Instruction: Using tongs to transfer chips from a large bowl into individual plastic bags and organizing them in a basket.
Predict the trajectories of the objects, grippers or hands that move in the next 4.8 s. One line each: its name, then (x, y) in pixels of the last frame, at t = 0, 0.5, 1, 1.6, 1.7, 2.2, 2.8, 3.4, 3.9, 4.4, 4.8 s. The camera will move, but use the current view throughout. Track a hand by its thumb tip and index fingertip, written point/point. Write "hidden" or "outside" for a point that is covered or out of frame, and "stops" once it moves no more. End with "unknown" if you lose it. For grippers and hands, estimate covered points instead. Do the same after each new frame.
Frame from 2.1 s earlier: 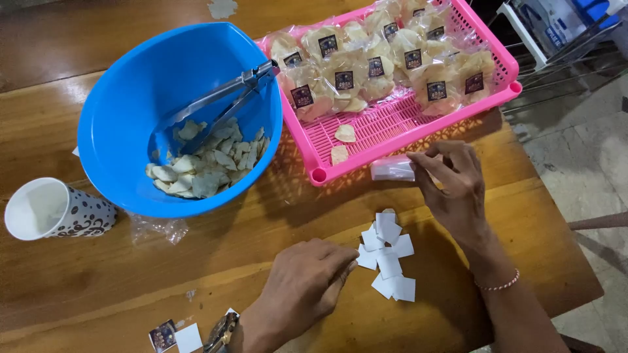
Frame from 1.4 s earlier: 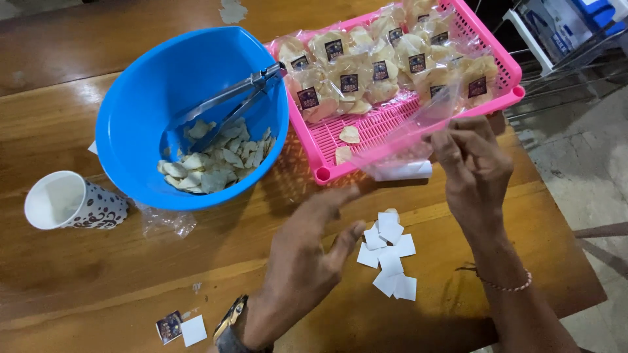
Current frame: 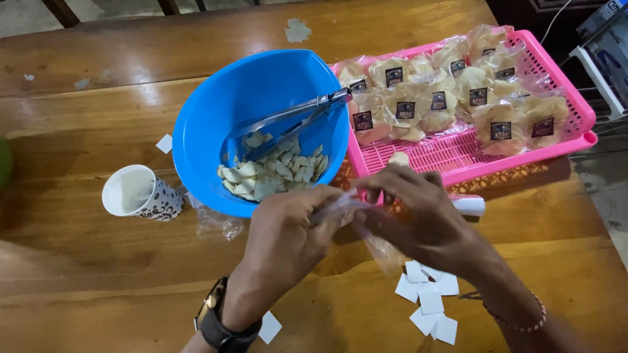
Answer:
clear plastic bag: (365, 224) (328, 190) (325, 188) (321, 176) (316, 172) (335, 160) (381, 218) (372, 235) (378, 251) (364, 242) (368, 241)
left hand: (351, 215)/(353, 197) (306, 169)/(313, 174) (277, 158)/(272, 159) (276, 157)/(267, 160) (267, 151)/(258, 157) (273, 156)/(266, 140) (394, 251)/(369, 172) (365, 213)/(364, 209) (367, 212)/(366, 200) (356, 204)/(358, 201) (368, 213)/(365, 184)
right hand: (361, 214)/(354, 196) (386, 210)/(378, 215) (386, 217)/(382, 225) (388, 198)/(382, 200) (394, 188)/(388, 195) (419, 149)/(424, 171) (422, 224)/(419, 233) (406, 219)/(387, 163) (403, 181)/(394, 186) (381, 201)/(374, 193) (386, 188)/(384, 189)

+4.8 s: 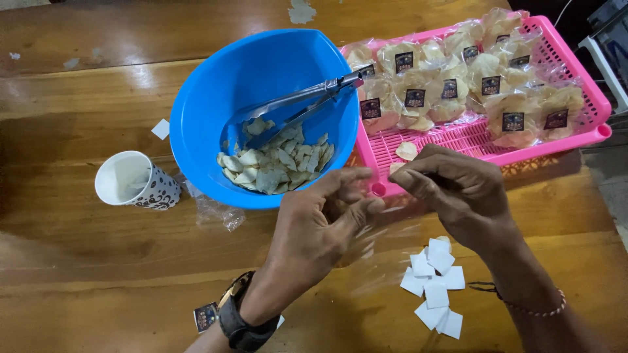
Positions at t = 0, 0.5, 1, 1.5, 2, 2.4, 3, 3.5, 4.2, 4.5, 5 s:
clear plastic bag: (378, 235) (328, 166) (324, 164) (378, 219) (501, 147) (392, 142) (359, 243) (375, 246) (346, 201) (341, 190) (329, 197)
left hand: (379, 206)/(375, 175) (285, 155)/(282, 146) (286, 150)/(287, 145) (357, 205)/(368, 188) (389, 218)/(390, 195) (339, 177)/(342, 171) (358, 201)/(331, 224) (358, 199)/(354, 211) (351, 177)/(349, 190) (336, 140)/(328, 160) (305, 126)/(299, 146)
right hand: (398, 180)/(395, 181) (379, 220)/(369, 217) (489, 126)/(488, 133) (367, 231)/(358, 217) (478, 140)/(470, 150) (446, 134)/(434, 147) (402, 211)/(403, 152) (392, 193)/(388, 188) (372, 195)/(367, 168) (335, 158)/(326, 123) (345, 177)/(346, 172)

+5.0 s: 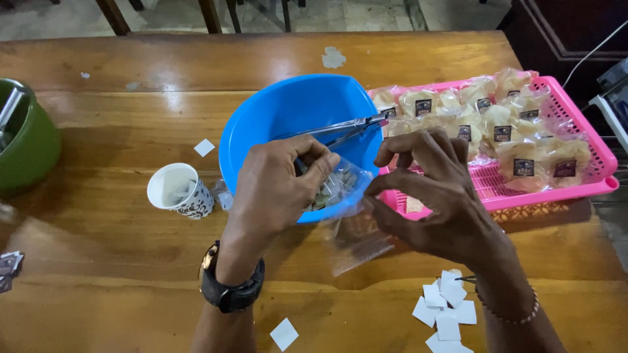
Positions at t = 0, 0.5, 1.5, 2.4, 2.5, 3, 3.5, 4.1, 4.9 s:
clear plastic bag: (353, 218) (354, 221) (375, 216) (386, 229) (389, 233) (400, 252) (388, 244) (411, 281) (409, 234)
left hand: (337, 156)/(330, 172) (358, 184)/(352, 189) (389, 219)/(368, 219) (388, 249)/(372, 238) (393, 250)/(369, 240) (394, 243)/(398, 239) (397, 254)/(389, 227) (399, 277)/(453, 252) (422, 248)/(418, 235)
right hand: (369, 202)/(371, 197) (366, 224)/(371, 218) (423, 195)/(417, 197) (430, 204)/(430, 210) (438, 209)/(440, 214) (449, 248)/(431, 240) (422, 242)/(418, 238) (448, 264)/(440, 263) (437, 237)/(432, 220)

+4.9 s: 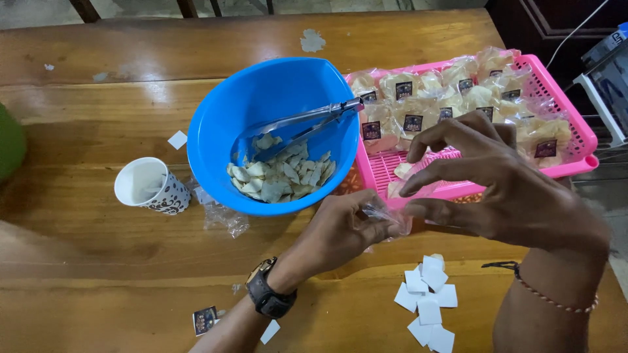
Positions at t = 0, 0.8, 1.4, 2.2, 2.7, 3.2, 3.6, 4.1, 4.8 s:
clear plastic bag: (388, 221) (391, 247) (383, 232) (302, 193) (253, 144) (221, 140) (213, 145) (216, 139) (225, 140)
metal tongs: (297, 126) (297, 126) (297, 126) (297, 126) (295, 121) (380, 145) (366, 225) (384, 149) (353, 112)
left hand: (401, 234)/(397, 221) (379, 246)/(418, 202) (407, 261)/(428, 217) (330, 247)/(363, 169) (280, 190)/(297, 166) (257, 193)/(267, 117) (249, 185)/(266, 116) (244, 181)/(265, 119) (249, 157)/(270, 118)
right hand: (415, 223)/(410, 205) (444, 224)/(433, 224) (400, 233)/(406, 228) (311, 145)/(303, 128) (284, 131)/(267, 109) (364, 183)/(357, 161) (341, 234)/(347, 241) (390, 173)/(387, 161) (304, 146)/(357, 116)

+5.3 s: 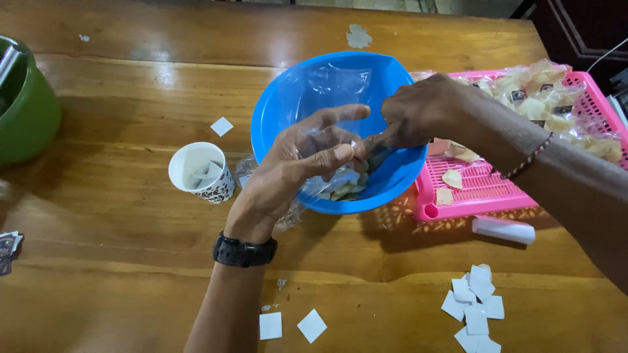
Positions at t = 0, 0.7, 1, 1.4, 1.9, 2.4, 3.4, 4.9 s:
clear plastic bag: (329, 132) (321, 129) (308, 126) (319, 132) (323, 133) (321, 131) (329, 137) (326, 152)
metal tongs: (402, 137) (406, 137) (423, 115) (481, 80) (444, 106) (427, 105) (480, 77) (418, 123)
portion of pale chips: hidden (347, 156) (351, 125) (387, 75) (367, 100) (344, 101) (382, 42) (354, 129)
left hand: (353, 149)/(367, 113) (349, 146)/(357, 105) (340, 137)/(346, 103) (349, 156)/(356, 119) (348, 149)/(359, 130) (341, 141)/(355, 133) (349, 149)/(351, 144) (347, 137)/(348, 127)
right hand: (368, 146)/(415, 135) (395, 148)/(435, 147) (413, 129)/(448, 128) (479, 102)/(493, 81) (452, 126)/(457, 105) (419, 123)/(431, 107) (477, 102)/(484, 77) (426, 149)/(429, 129)

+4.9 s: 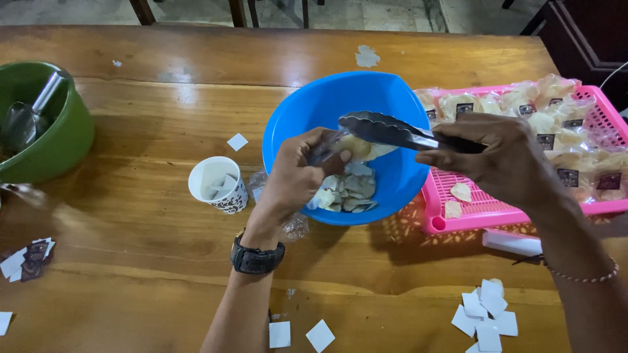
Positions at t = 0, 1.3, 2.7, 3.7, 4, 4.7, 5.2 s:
clear plastic bag: (334, 167) (327, 156) (344, 164) (344, 158) (346, 158) (356, 151) (349, 151)
metal tongs: (422, 139) (444, 143) (460, 126) (455, 111) (452, 95) (428, 87) (423, 92)
portion of pale chips: (361, 145) (351, 127) (364, 133) (351, 129) (350, 127) (353, 125) (347, 180)
left hand: (353, 153)/(355, 143) (339, 139)/(341, 119) (353, 145)/(360, 123) (326, 122)/(366, 126) (325, 120)/(361, 120) (340, 128)/(360, 118) (337, 130)/(345, 114)
right hand: (430, 164)/(433, 145) (450, 165)/(453, 139) (470, 154)/(474, 114) (456, 138)/(463, 99) (443, 127)/(445, 134) (382, 115)/(386, 120) (386, 121)/(389, 120)

